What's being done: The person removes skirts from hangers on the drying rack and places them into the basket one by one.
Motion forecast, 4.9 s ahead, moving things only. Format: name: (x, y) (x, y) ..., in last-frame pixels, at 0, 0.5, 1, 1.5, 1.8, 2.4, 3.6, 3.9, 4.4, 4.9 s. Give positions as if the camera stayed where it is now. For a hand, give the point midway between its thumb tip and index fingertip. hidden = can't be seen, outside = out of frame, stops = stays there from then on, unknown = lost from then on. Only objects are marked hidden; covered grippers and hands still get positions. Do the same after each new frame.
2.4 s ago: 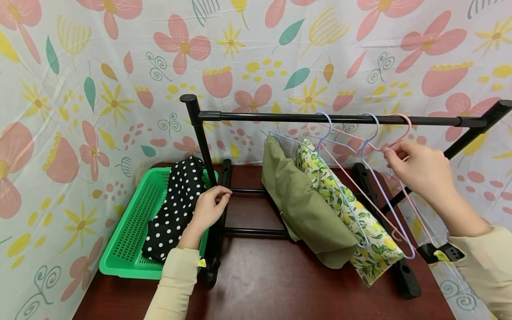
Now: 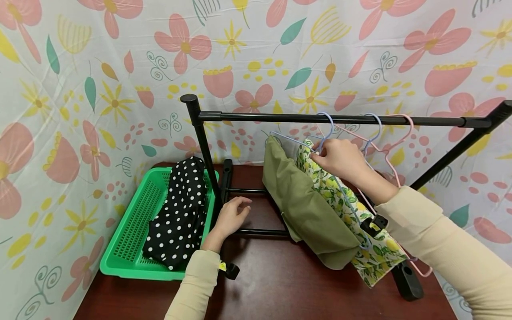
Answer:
olive green skirt: (306, 204) (306, 204) (306, 204) (305, 199) (303, 196) (296, 194) (286, 197) (283, 199) (279, 197) (277, 194)
light blue hanger: (322, 160) (321, 160) (320, 158) (319, 155) (316, 153) (307, 151) (301, 153) (302, 154) (305, 153) (308, 153)
left hand: (259, 205) (259, 207) (259, 208) (260, 206) (260, 204) (266, 202) (274, 204) (271, 204) (261, 200) (255, 191)
right hand: (323, 158) (323, 154) (325, 154) (326, 149) (321, 146) (314, 144) (309, 148) (311, 148) (308, 146) (315, 148)

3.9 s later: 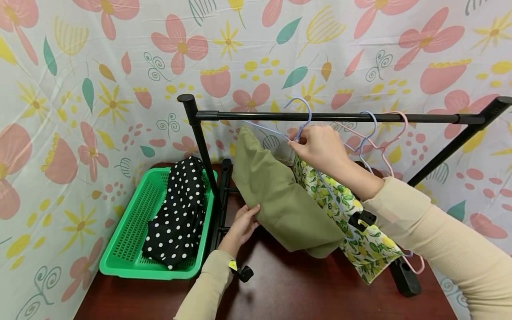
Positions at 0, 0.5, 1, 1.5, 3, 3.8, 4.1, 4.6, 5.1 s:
olive green skirt: (281, 197) (277, 195) (275, 193) (274, 189) (256, 185) (250, 183) (248, 182) (246, 182) (236, 184)
light blue hanger: (298, 152) (302, 152) (305, 152) (306, 152) (304, 152) (309, 153) stops
left hand: (269, 202) (259, 199) (253, 190) (251, 182) (212, 185) (191, 181) (185, 181) (173, 178) (160, 173)
right hand: (308, 146) (305, 144) (312, 146) (314, 148) (312, 147) (316, 147) (318, 147) (321, 147) (313, 145)

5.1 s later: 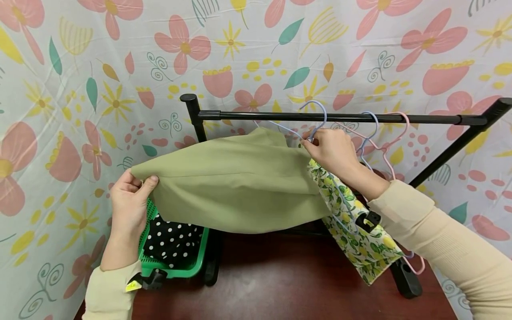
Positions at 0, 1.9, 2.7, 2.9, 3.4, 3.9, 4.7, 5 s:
olive green skirt: (238, 183) hidden (119, 195) (122, 197) (129, 202) (142, 208) (161, 220) (164, 221)
light blue hanger: (310, 154) (318, 158) (322, 158) (324, 158) (330, 158) (345, 159) (368, 159) (377, 159)
right hand: (314, 145) (320, 145) (331, 146) (334, 147) (346, 144) (358, 147) (384, 149) (393, 150)

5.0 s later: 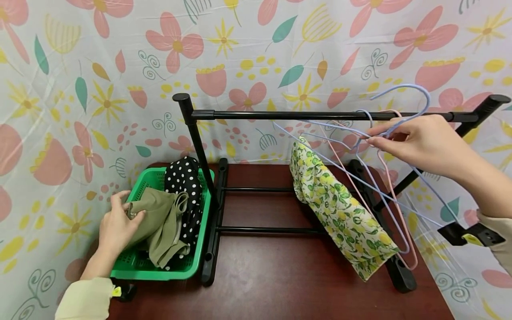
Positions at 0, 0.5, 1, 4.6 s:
light blue hanger: (371, 157) (383, 161) (395, 165) (458, 206)
left hand: (145, 203) (177, 225) (189, 233) (198, 217)
right hand: (388, 148) (394, 147) (409, 152) (490, 211)

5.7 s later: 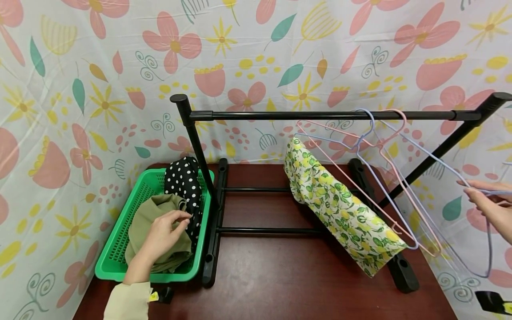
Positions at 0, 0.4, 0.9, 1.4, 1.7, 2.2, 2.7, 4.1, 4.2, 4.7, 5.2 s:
light blue hanger: (450, 191) (443, 184) (430, 177) (415, 167) (406, 162) (396, 160) stops
left hand: (198, 219) (200, 218) (204, 215) (208, 209) (212, 209) (215, 209) (217, 209) (221, 209) (223, 209) (231, 206) (236, 203)
right hand: (471, 181) (463, 172) (447, 159) (432, 156) (423, 151) (408, 150) (401, 152) (408, 150) (403, 149) (374, 148) (363, 152)

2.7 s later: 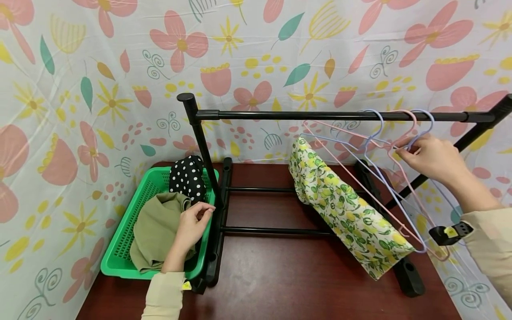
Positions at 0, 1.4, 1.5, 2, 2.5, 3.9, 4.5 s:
light blue hanger: (366, 170) (366, 170) (366, 170) (366, 170) (366, 170) (357, 164) (345, 160)
lemon print skirt: (346, 208) (346, 208) (346, 208) (346, 208) (346, 208) (341, 208) (333, 205)
left hand: (222, 209) (226, 208) (227, 208) (235, 206) (241, 203) (253, 203) (260, 198)
right hand: (410, 154) (418, 151) (412, 150) (382, 150) (370, 154) (367, 151) (357, 147)

